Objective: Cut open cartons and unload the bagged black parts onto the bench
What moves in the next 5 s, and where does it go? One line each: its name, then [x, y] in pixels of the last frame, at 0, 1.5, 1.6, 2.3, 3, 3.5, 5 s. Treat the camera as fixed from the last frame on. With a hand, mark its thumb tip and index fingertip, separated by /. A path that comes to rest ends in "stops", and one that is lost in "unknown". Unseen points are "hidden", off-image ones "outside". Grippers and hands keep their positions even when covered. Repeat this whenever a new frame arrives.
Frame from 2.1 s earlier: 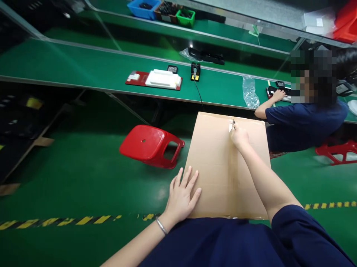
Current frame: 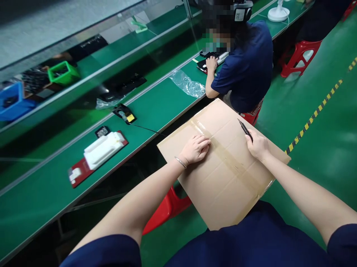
brown cardboard carton: [223, 163] [210, 159] [208, 158] [201, 164] [200, 159] [205, 158] [217, 155]
black utility knife: [245, 130] [194, 123] [195, 124] [198, 128] [207, 145] [226, 163] [255, 134]
left hand: [209, 146]/[211, 144] [173, 123]/[178, 130] [172, 123]/[177, 130] [172, 123]/[178, 129] [172, 122]/[177, 129] [172, 122]/[177, 126] [225, 163]/[229, 158]
right hand: [248, 136]/[248, 130] [198, 128]/[196, 122] [198, 129]/[195, 123] [202, 132]/[199, 128] [213, 149]/[213, 145] [236, 171]/[231, 165] [255, 140]/[257, 137]

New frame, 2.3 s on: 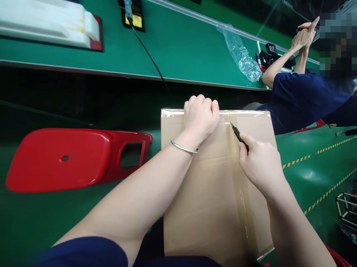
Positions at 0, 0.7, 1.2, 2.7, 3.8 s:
brown cardboard carton: [218, 185] [216, 175] [213, 170] [239, 184] [270, 250]
black utility knife: [239, 136] [244, 171] [252, 209] [274, 179] [277, 175]
left hand: [214, 102]/[211, 113] [214, 101]/[211, 113] [214, 100]/[208, 106] [241, 200]/[246, 195] outside
right hand: [243, 145]/[239, 135] [258, 189]/[249, 173] [269, 239]/[256, 215] [272, 185]/[272, 181] [274, 184]/[274, 179]

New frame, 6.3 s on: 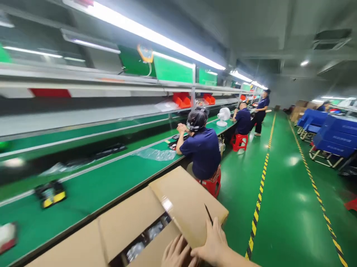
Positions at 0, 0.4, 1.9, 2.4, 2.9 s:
brown cardboard carton: [153, 234] [137, 260] [185, 216] [187, 224] [190, 232]
black utility knife: [209, 216] [195, 211] hidden hidden hidden
left hand: [194, 257]/[196, 240] [188, 249]/[187, 231] [182, 228]/[165, 224] unknown
right hand: [196, 256]/[209, 218] [193, 242]/[194, 218] [234, 195]/[237, 201] unknown

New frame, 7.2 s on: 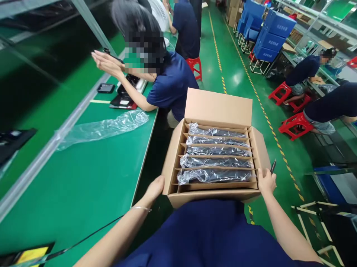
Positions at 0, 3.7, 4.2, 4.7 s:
black utility knife: [273, 168] hidden hidden [273, 175]
bagged black plastic part: [215, 162] [56, 95] [58, 179] [38, 187]
left hand: [163, 171]/[162, 172] [33, 110]/[56, 96] [73, 172]/[69, 171] [94, 150]/[96, 146]

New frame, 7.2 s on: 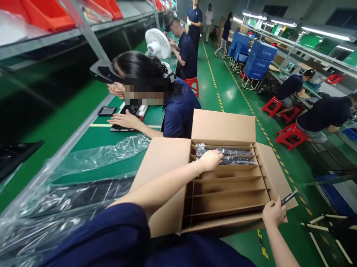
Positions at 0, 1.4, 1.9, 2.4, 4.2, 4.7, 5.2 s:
brown cardboard carton: [223, 182] hidden [235, 179] [226, 186] [225, 174] [227, 177] [223, 182]
black utility knife: [288, 198] hidden [282, 202] [286, 200] hidden hidden [256, 205]
bagged black plastic part: [226, 160] [70, 169] [80, 171] [90, 173] stops
bagged black plastic part: [226, 151] [226, 151] [226, 151] [223, 152] [90, 166] [100, 151] [95, 152]
left hand: [222, 161]/[222, 155] [80, 157]/[71, 157] unknown

